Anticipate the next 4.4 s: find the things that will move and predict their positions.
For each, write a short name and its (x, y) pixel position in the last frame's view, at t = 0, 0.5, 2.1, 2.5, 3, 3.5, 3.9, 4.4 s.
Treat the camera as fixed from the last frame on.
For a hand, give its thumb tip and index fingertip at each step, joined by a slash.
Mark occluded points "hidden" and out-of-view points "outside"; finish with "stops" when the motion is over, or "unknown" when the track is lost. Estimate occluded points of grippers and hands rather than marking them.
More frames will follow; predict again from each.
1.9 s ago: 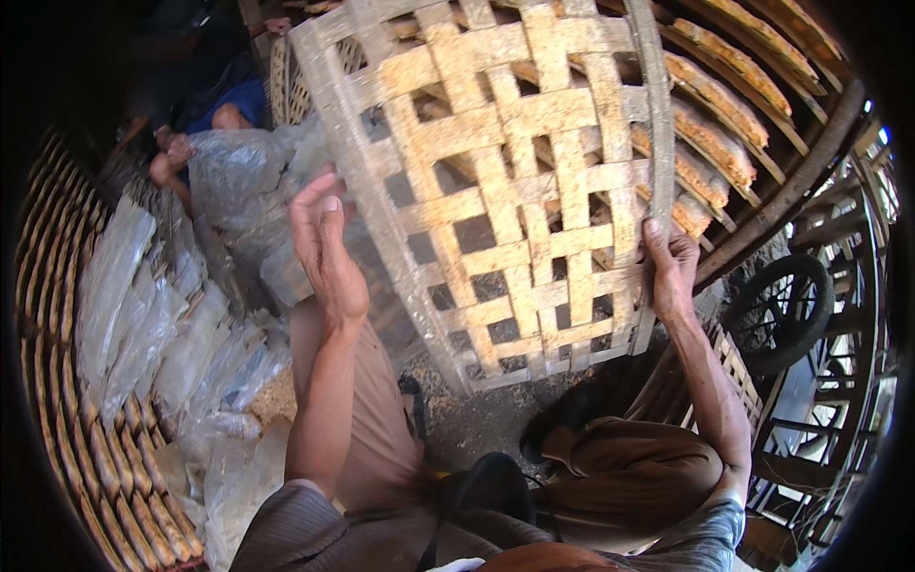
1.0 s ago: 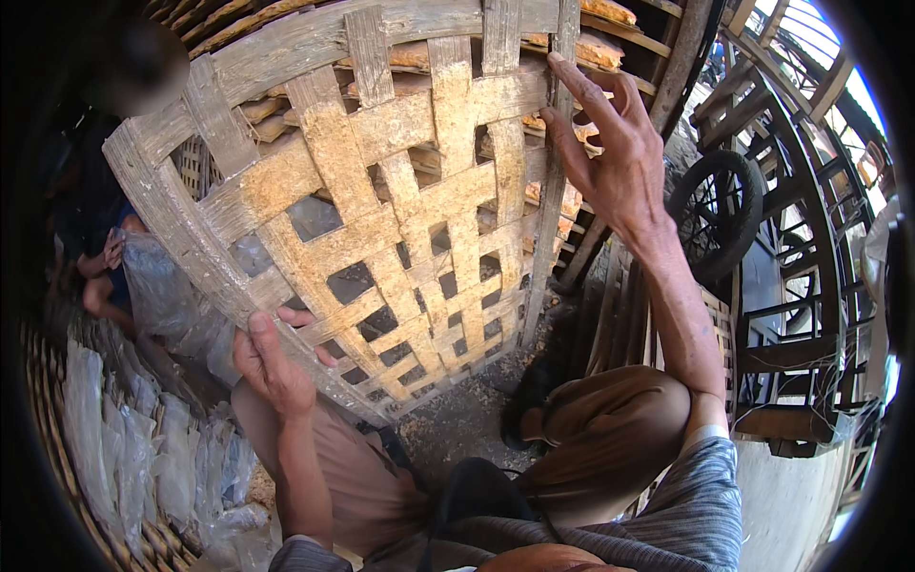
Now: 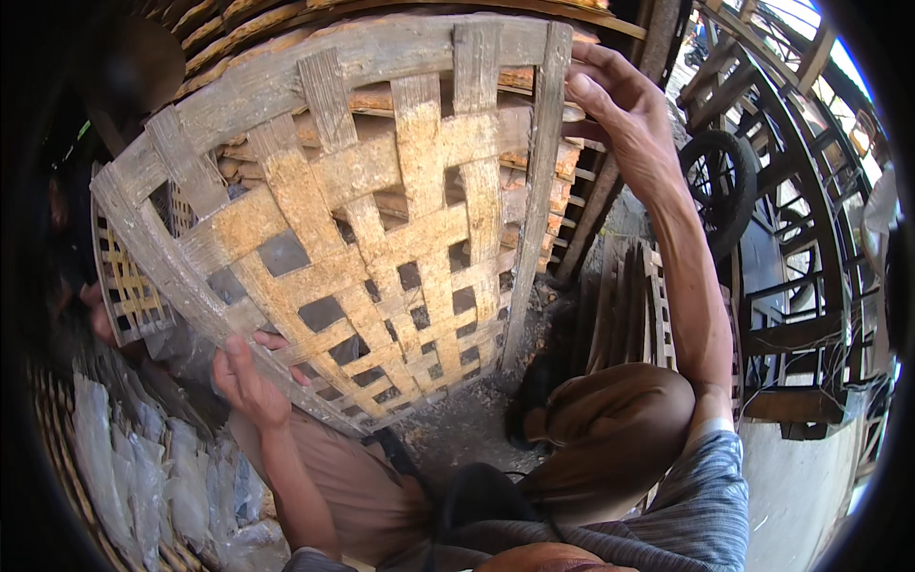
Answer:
woven bamboo lattice tray: (383, 250) (389, 255) (372, 279) (373, 275) (362, 289) (354, 290) (345, 286) (344, 288)
left hand: (222, 341)/(251, 327) (228, 331)/(261, 326) (215, 324)/(249, 317) (209, 326)/(240, 314) (208, 327)/(240, 316) (214, 333)/(246, 320) (214, 337)/(245, 325) (207, 333)/(237, 321)
right hand: (570, 81)/(565, 60) (523, 128)/(524, 90) (487, 189)/(486, 156) (498, 186)/(491, 178) (478, 213)/(466, 197) (494, 172)/(503, 165) (456, 212)/(481, 185) (467, 207)/(451, 186)

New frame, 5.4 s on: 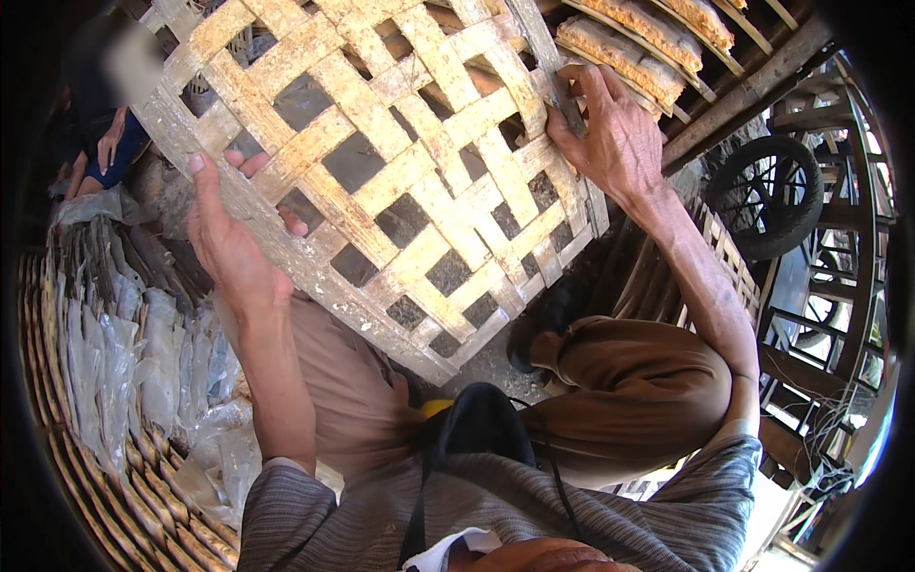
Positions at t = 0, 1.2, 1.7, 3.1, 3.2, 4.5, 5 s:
woven bamboo lattice tray: (405, 157) (392, 149) (401, 173) (404, 161) (404, 159) (376, 150) (330, 136)
left hand: (194, 158)/(235, 152) (180, 172)/(221, 160) (201, 156)/(236, 148) (173, 174)/(208, 162) (172, 176)/(207, 163) (187, 181)/(226, 170) (189, 202)/(236, 185)
right hand: (560, 110)/(569, 78) (601, 92)/(602, 84) (564, 146)/(553, 133) (583, 103)/(580, 78) (581, 103)/(574, 70) (561, 98)/(564, 101) (532, 139)/(527, 141)

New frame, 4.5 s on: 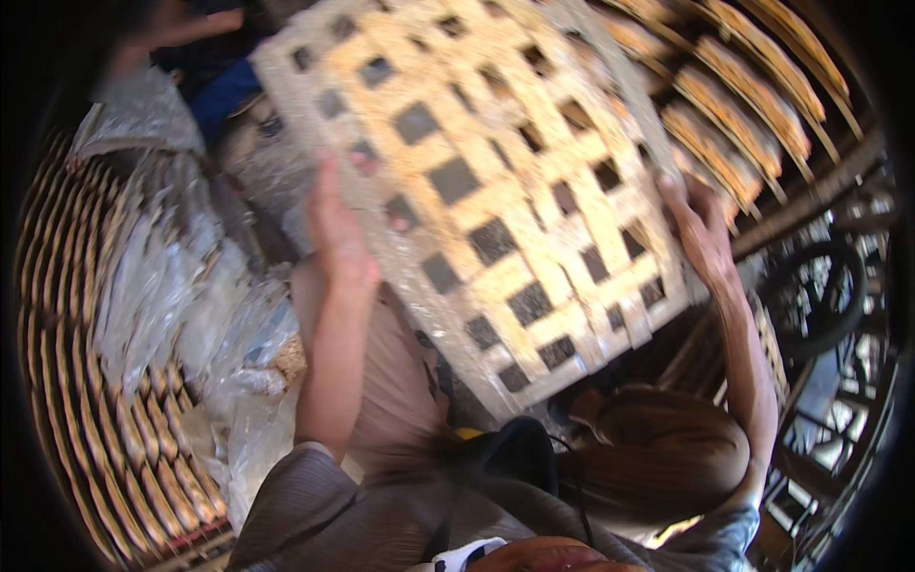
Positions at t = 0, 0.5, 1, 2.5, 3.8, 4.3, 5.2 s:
woven bamboo lattice tray: (497, 186) (455, 160) (468, 151) (475, 172) (525, 225) (529, 263) (538, 110)
left hand: (316, 155)/(350, 159) (309, 175)/(354, 175) (300, 183)/(346, 180) (320, 169)/(368, 168) (389, 187)/(379, 156) (459, 213)/(432, 165) (396, 167)/(406, 178)
right hand: (657, 179)/(657, 180) (625, 209)/(618, 210) (637, 69)/(623, 75) (645, 140)/(621, 159) (590, 189)/(613, 208) (555, 228)/(578, 220) (740, 106)/(775, 82)

